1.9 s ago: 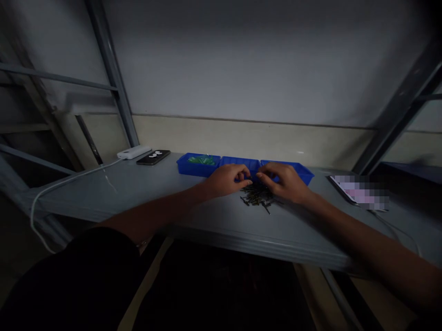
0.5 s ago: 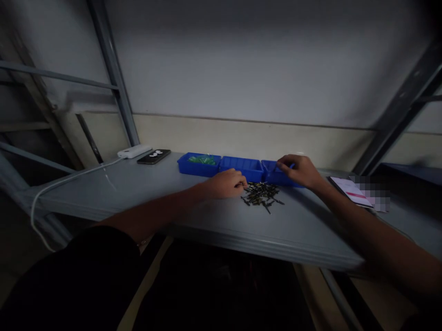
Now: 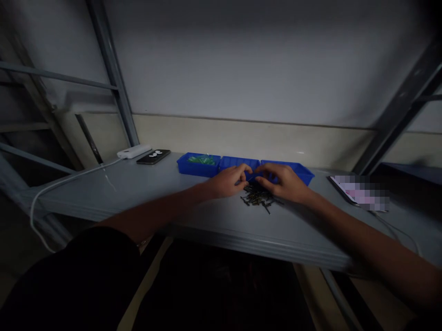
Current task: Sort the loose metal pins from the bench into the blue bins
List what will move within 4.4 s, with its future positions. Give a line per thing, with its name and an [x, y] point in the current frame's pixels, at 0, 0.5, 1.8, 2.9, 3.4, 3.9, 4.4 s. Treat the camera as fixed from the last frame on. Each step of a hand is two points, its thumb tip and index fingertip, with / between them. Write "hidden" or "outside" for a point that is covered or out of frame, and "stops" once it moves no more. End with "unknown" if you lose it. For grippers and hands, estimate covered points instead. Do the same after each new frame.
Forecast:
left hand: [246, 183]/[252, 175] [249, 184]/[254, 173] [249, 178]/[248, 176] [249, 176]/[248, 175] [241, 188]/[244, 186] [242, 178]/[243, 179] [248, 178]/[247, 175]
right hand: [259, 179]/[255, 175] [259, 181]/[256, 182] [259, 175]/[258, 177] [260, 175]/[259, 177] [278, 159]/[281, 158] [259, 178]/[258, 175] [260, 178]/[257, 179]

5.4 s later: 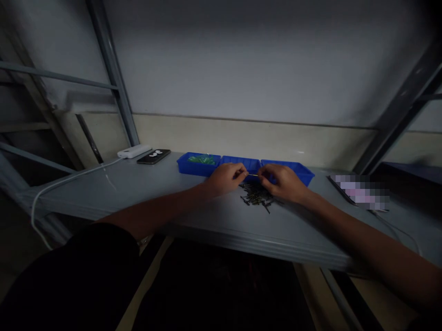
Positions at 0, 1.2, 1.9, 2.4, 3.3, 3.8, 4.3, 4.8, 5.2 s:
left hand: [247, 174]/[246, 177] [246, 174]/[245, 176] [246, 172]/[243, 179] [248, 174]/[245, 179] [239, 183]/[241, 184] [243, 175]/[245, 177] [246, 173]/[243, 178] [242, 176]/[248, 173] [248, 175]/[246, 178]

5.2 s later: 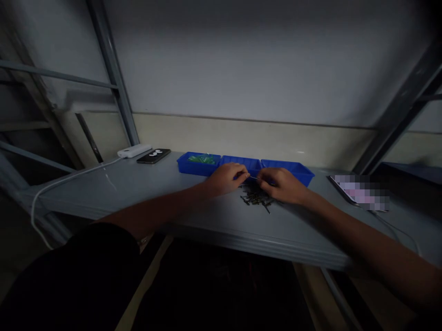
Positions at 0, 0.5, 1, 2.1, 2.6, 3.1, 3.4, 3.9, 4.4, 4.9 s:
small metal pin: hidden hidden hidden [250, 180] [254, 172] stops
right hand: [263, 184]/[258, 185] [259, 181]/[257, 183] [258, 176]/[257, 181] [254, 180]/[254, 180] [260, 172]/[261, 179] [260, 175]/[259, 175] [260, 173]/[261, 178] stops

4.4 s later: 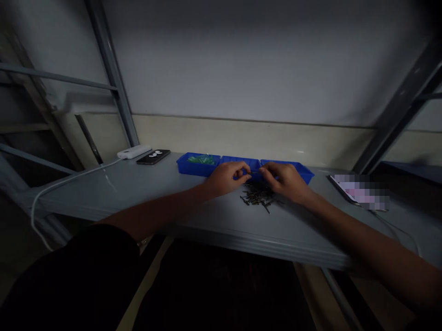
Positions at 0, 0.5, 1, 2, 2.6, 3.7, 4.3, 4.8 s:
small metal pin: [255, 171] [256, 171] [277, 161] hidden hidden hidden hidden hidden
left hand: [250, 177]/[249, 174] [248, 176]/[249, 177] [240, 185]/[241, 187] [245, 174]/[246, 179] [246, 175]/[249, 179] [248, 178]/[247, 179] [249, 178]/[248, 182] [248, 173]/[249, 174]
right hand: [260, 171]/[262, 177] [263, 171]/[263, 176] [280, 157]/[280, 161] [260, 180]/[253, 180] [261, 181]/[255, 181] [258, 181]/[254, 181] [255, 183]/[253, 183] [257, 174]/[262, 185]

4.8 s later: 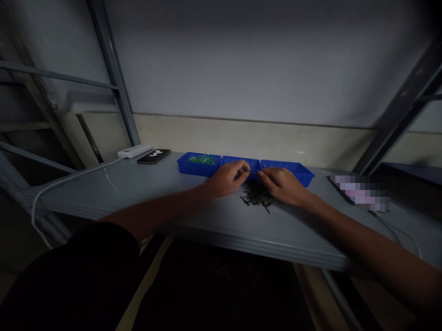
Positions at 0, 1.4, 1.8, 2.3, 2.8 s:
left hand: [248, 174]/[249, 174] [249, 174]/[248, 174] [248, 176]/[249, 176] [246, 189]/[247, 189] [243, 189]/[243, 190]
right hand: [258, 175]/[263, 185] [261, 173]/[259, 176] [264, 170]/[264, 175] [281, 159]/[281, 160] [281, 159]/[279, 160]

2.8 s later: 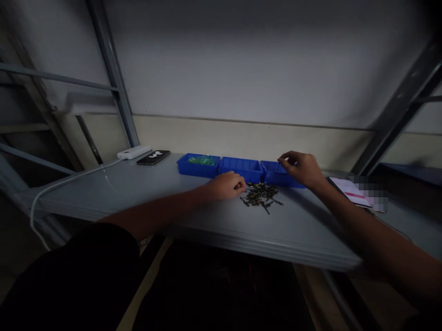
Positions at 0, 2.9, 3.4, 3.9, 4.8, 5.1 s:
left hand: [242, 190]/[243, 191] [244, 176]/[244, 180] [244, 177]/[244, 180] [243, 170]/[243, 176] [245, 171]/[244, 174] [245, 173]/[244, 173]

